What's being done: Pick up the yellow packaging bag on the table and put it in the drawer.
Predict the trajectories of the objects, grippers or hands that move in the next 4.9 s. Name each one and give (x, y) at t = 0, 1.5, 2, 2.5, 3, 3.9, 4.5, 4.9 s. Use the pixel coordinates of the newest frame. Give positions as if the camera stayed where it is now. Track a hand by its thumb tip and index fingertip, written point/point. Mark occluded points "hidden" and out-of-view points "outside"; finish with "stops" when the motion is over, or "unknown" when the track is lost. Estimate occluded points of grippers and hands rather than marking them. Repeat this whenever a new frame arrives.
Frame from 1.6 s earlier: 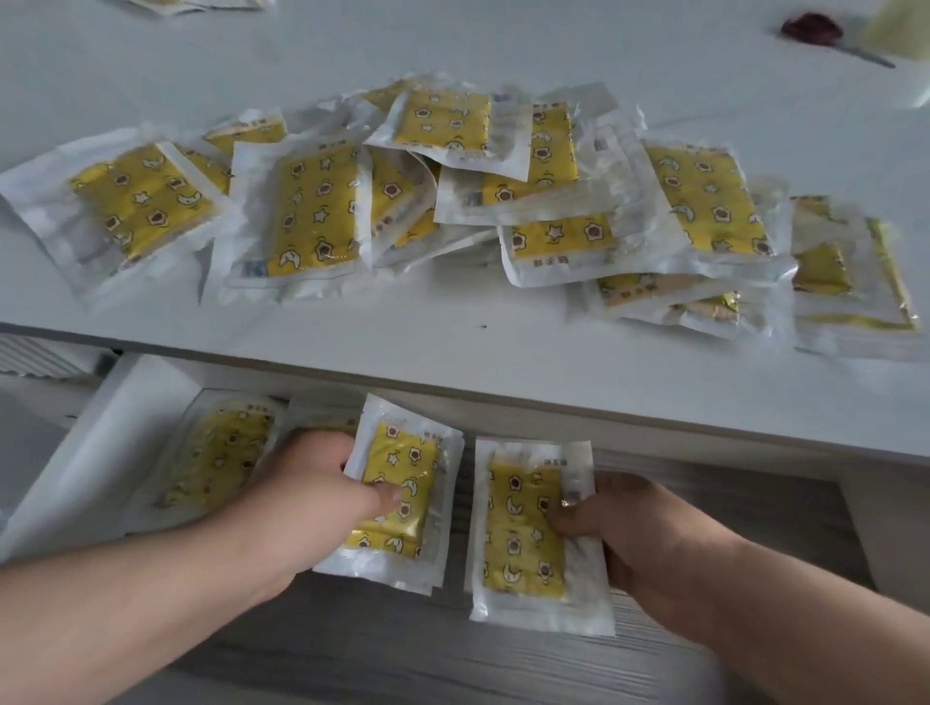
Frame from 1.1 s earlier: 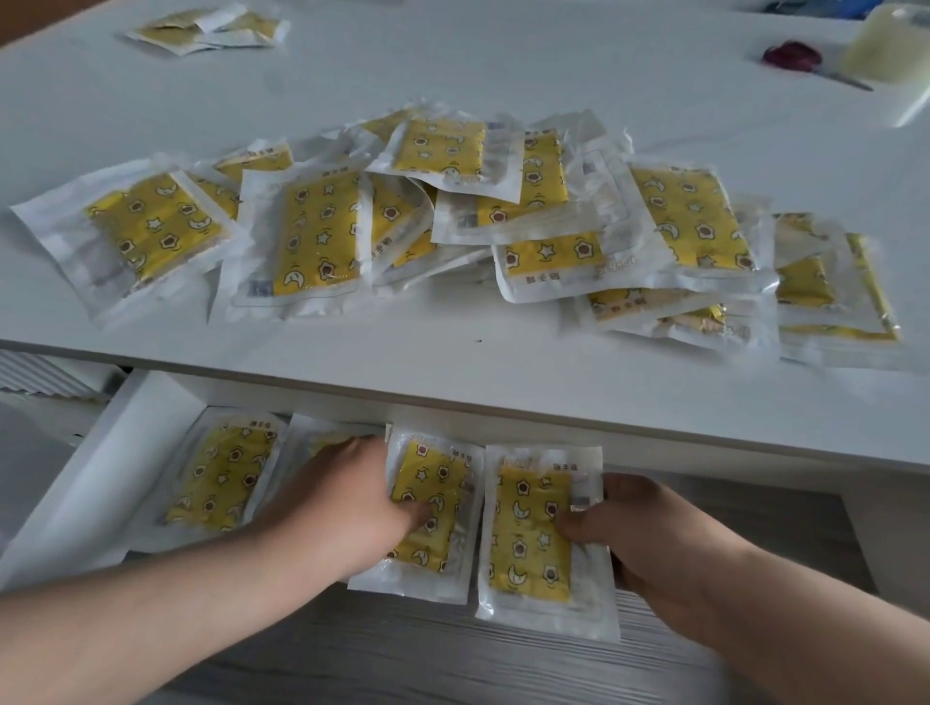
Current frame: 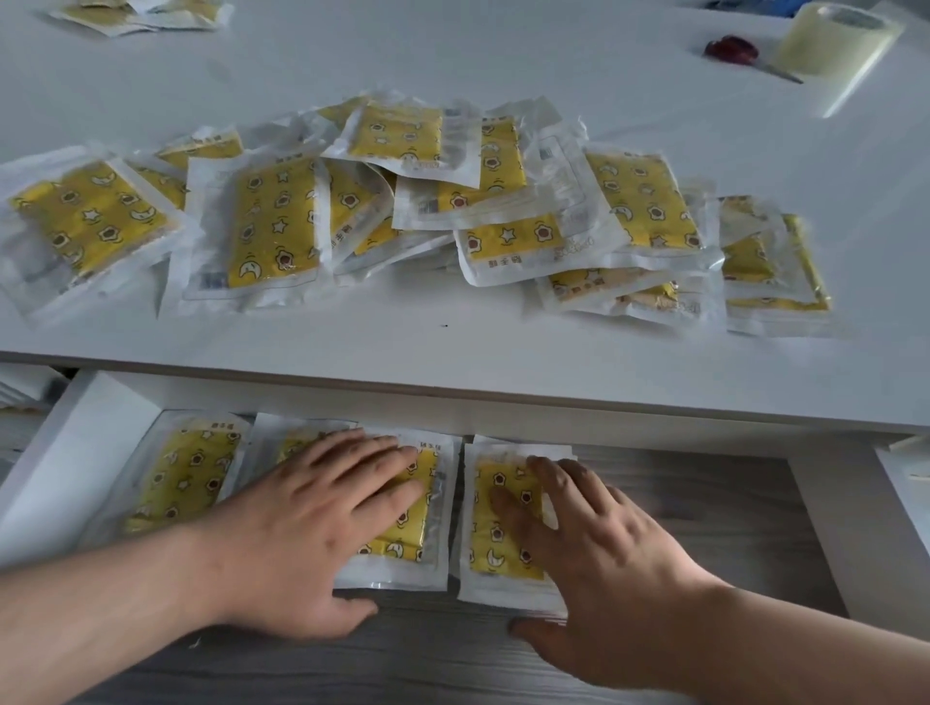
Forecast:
yellow packaging bag: (400, 509) (397, 508) (400, 506) (398, 506) (395, 489) stops
left hand: (372, 628)/(402, 494) (380, 610)/(408, 480) (383, 594)/(413, 474) (378, 559)/(393, 475) (375, 516)/(413, 471) (332, 389)/(364, 285) unknown
right hand: (521, 636)/(513, 503) (500, 584)/(506, 490) (496, 581)/(503, 485) (512, 543)/(507, 476) (609, 545)/(571, 495) (570, 409)/(527, 324) unknown

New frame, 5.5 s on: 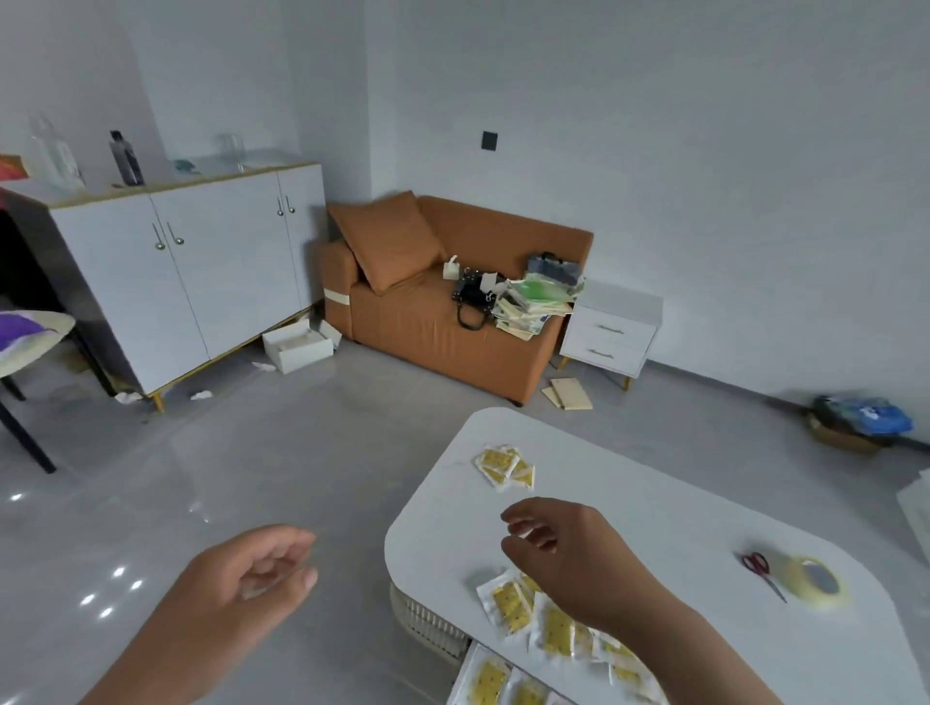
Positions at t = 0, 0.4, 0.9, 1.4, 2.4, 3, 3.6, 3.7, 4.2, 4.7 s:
left hand: (307, 601)/(323, 544) (241, 482)/(252, 449) (260, 354)/(269, 339) (296, 269)/(312, 266) (451, 257)/(458, 254) (525, 323)/(529, 325) (520, 400)/(522, 400) (521, 414)/(523, 415) (518, 447)/(525, 453) (507, 462)/(519, 455)
right hand: (505, 538)/(495, 516) (413, 475)/(411, 459) (409, 339)/(408, 334) (392, 293)/(391, 288) (500, 294)/(506, 298) (529, 350)/(533, 356) (512, 416)/(513, 424) (509, 429)/(510, 440) (503, 458)/(503, 492) (495, 476)/(498, 496)

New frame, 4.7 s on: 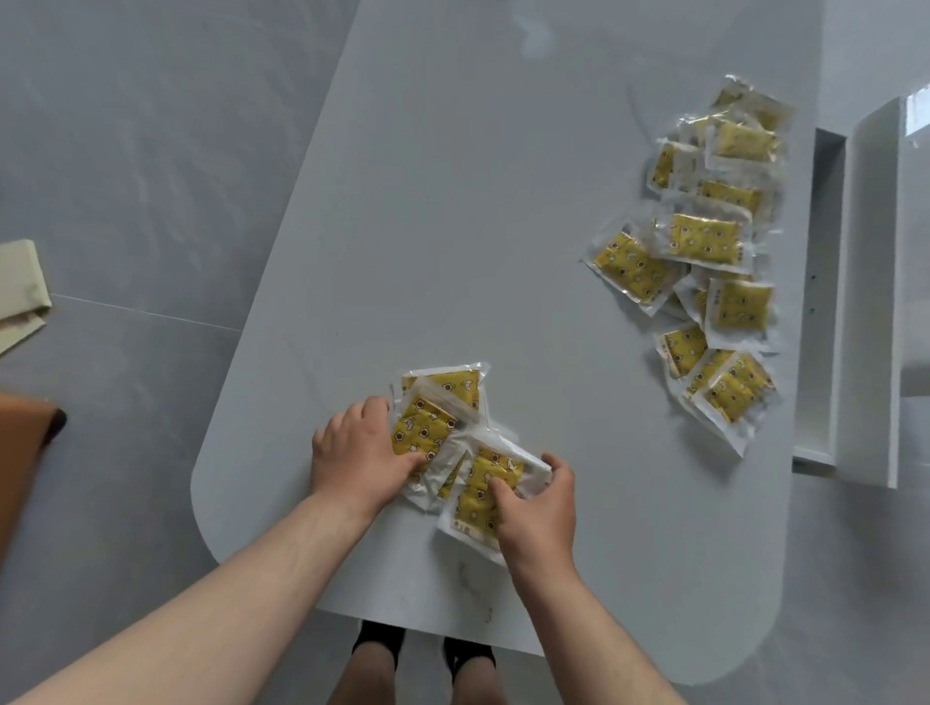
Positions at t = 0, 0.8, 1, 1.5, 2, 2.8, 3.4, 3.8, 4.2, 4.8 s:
yellow packaging bag: (424, 438) (372, 483) (360, 486) (355, 485) (467, 463) (471, 459) (554, 439) hidden hidden hidden
yellow packaging bag: (448, 390) (453, 389) (443, 406) (441, 386) (596, 419) (605, 420) outside hidden hidden hidden
left hand: (431, 447)/(391, 417) (372, 497)/(370, 487) (360, 497)/(357, 488) (354, 494)/(351, 482) (463, 475)/(444, 455) (478, 477)/(473, 454) (647, 494)/(604, 442) unknown
right hand: (494, 475)/(539, 453) (455, 374)/(444, 368) (437, 411)/(422, 347) (451, 400)/(458, 382) (596, 422)/(585, 405) (607, 423)/(611, 411) outside unknown

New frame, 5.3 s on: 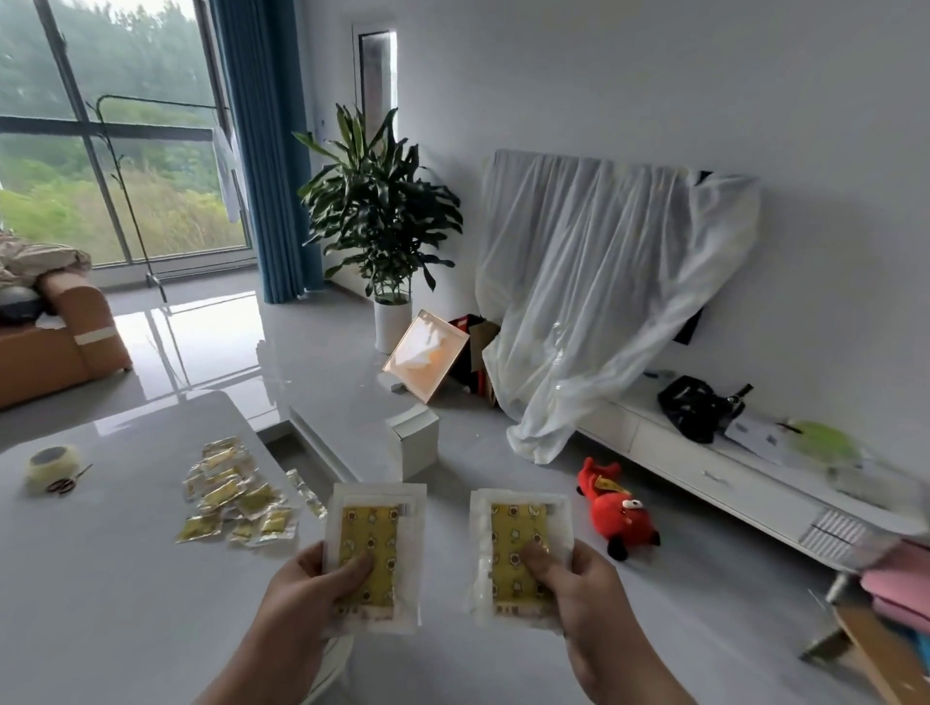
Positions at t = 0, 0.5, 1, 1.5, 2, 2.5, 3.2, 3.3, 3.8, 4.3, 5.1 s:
yellow packaging bag: (372, 557) (427, 473) (407, 388) (401, 346) (386, 320) (310, 322) (244, 344) (246, 349) (263, 387) (292, 450) (276, 474)
yellow packaging bag: (520, 557) (532, 478) (490, 382) (479, 332) (449, 308) (371, 297) (269, 305) (264, 309) (259, 355) (280, 434) (263, 453)
left hand: (373, 571)/(374, 554) (426, 481)/(427, 473) (407, 394)/(406, 392) (405, 346)/(401, 349) (390, 316)/(385, 321) (311, 322)/(310, 319) (247, 337)/(239, 344) (249, 343)/(242, 350) (264, 385)/(259, 384) (292, 448)/(292, 452) (280, 476)/(274, 479)
right hand: (521, 552)/(518, 549) (531, 473)/(529, 472) (489, 380)/(488, 383) (480, 329)/(477, 332) (451, 305)/(447, 308) (371, 293)/(369, 301) (268, 303)/(267, 306) (262, 307)/(261, 310) (259, 353)/(256, 353) (279, 431)/(277, 433) (263, 450)/(262, 453)

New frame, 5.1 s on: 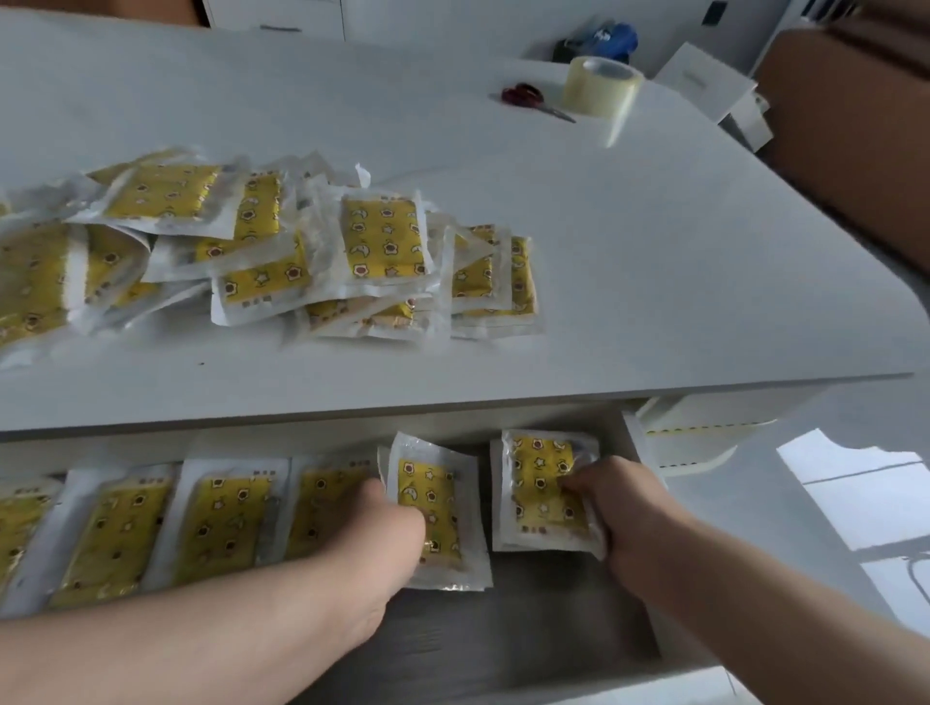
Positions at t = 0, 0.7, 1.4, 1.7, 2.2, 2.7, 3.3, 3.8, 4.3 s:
yellow packaging bag: (546, 488) (524, 498) (510, 507) (515, 503) (514, 498) (518, 499) (517, 494) (512, 495) hidden
left hand: (402, 520)/(407, 499) (427, 497)/(390, 448) (430, 565)/(461, 465) (444, 578)/(461, 464) (435, 558)/(460, 460) (444, 566)/(455, 457) (443, 609)/(427, 499) (252, 643)/(258, 635) outside
right hand: (555, 490)/(550, 485) (551, 492)/(545, 490) (529, 562)/(491, 480) (524, 557)/(521, 467) (528, 557)/(505, 450) (507, 560)/(506, 449) (492, 552)/(507, 437) (491, 526)/(476, 452) (298, 390)/(349, 433)

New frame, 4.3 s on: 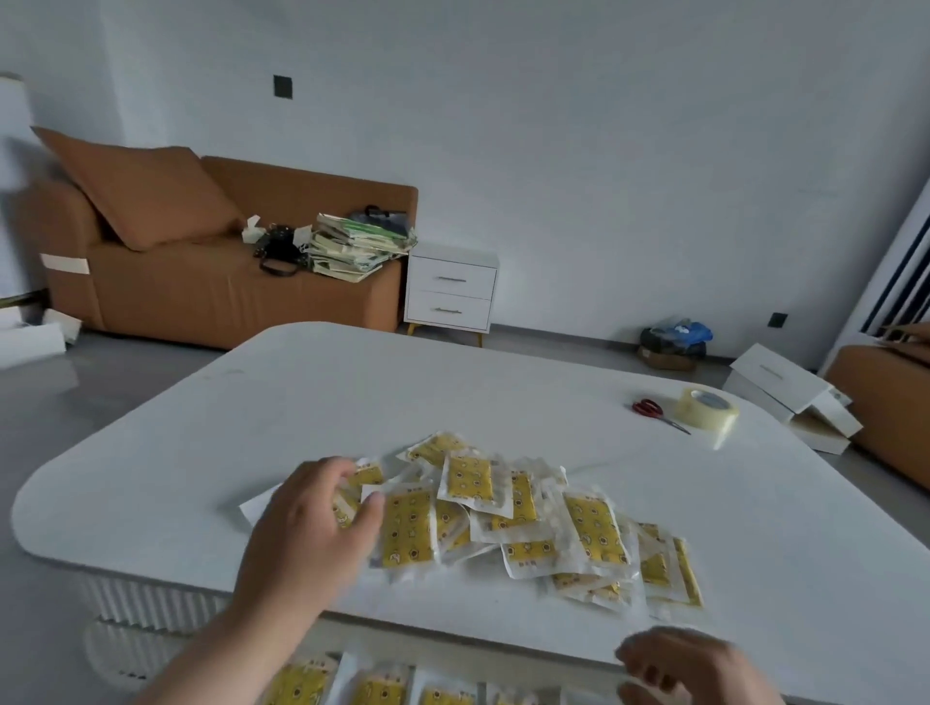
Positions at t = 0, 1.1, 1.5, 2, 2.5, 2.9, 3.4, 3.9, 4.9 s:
yellow packaging bag: (283, 504) (308, 507) (289, 511) (315, 457) (399, 527) (410, 525) (414, 521) (418, 521) (410, 474)
yellow packaging bag: (472, 478) (463, 471) (473, 453) (553, 448) (547, 468) (516, 482) (504, 487) (497, 491) (526, 459)
left hand: (381, 491)/(359, 471) (329, 500)/(274, 489) (318, 509)/(279, 476) (336, 458)/(328, 444) (409, 519)/(387, 527) (449, 522)/(392, 494) (451, 529)/(384, 487) (449, 537)/(404, 478) (421, 484)/(421, 452)
right hand: (618, 649)/(622, 680) (450, 467)/(488, 479) (472, 457)/(475, 443) (537, 451)/(559, 435) (540, 452)/(564, 438) (522, 472)/(544, 442) (504, 489)/(530, 480) (497, 500)/(514, 460) (529, 467)/(530, 452)

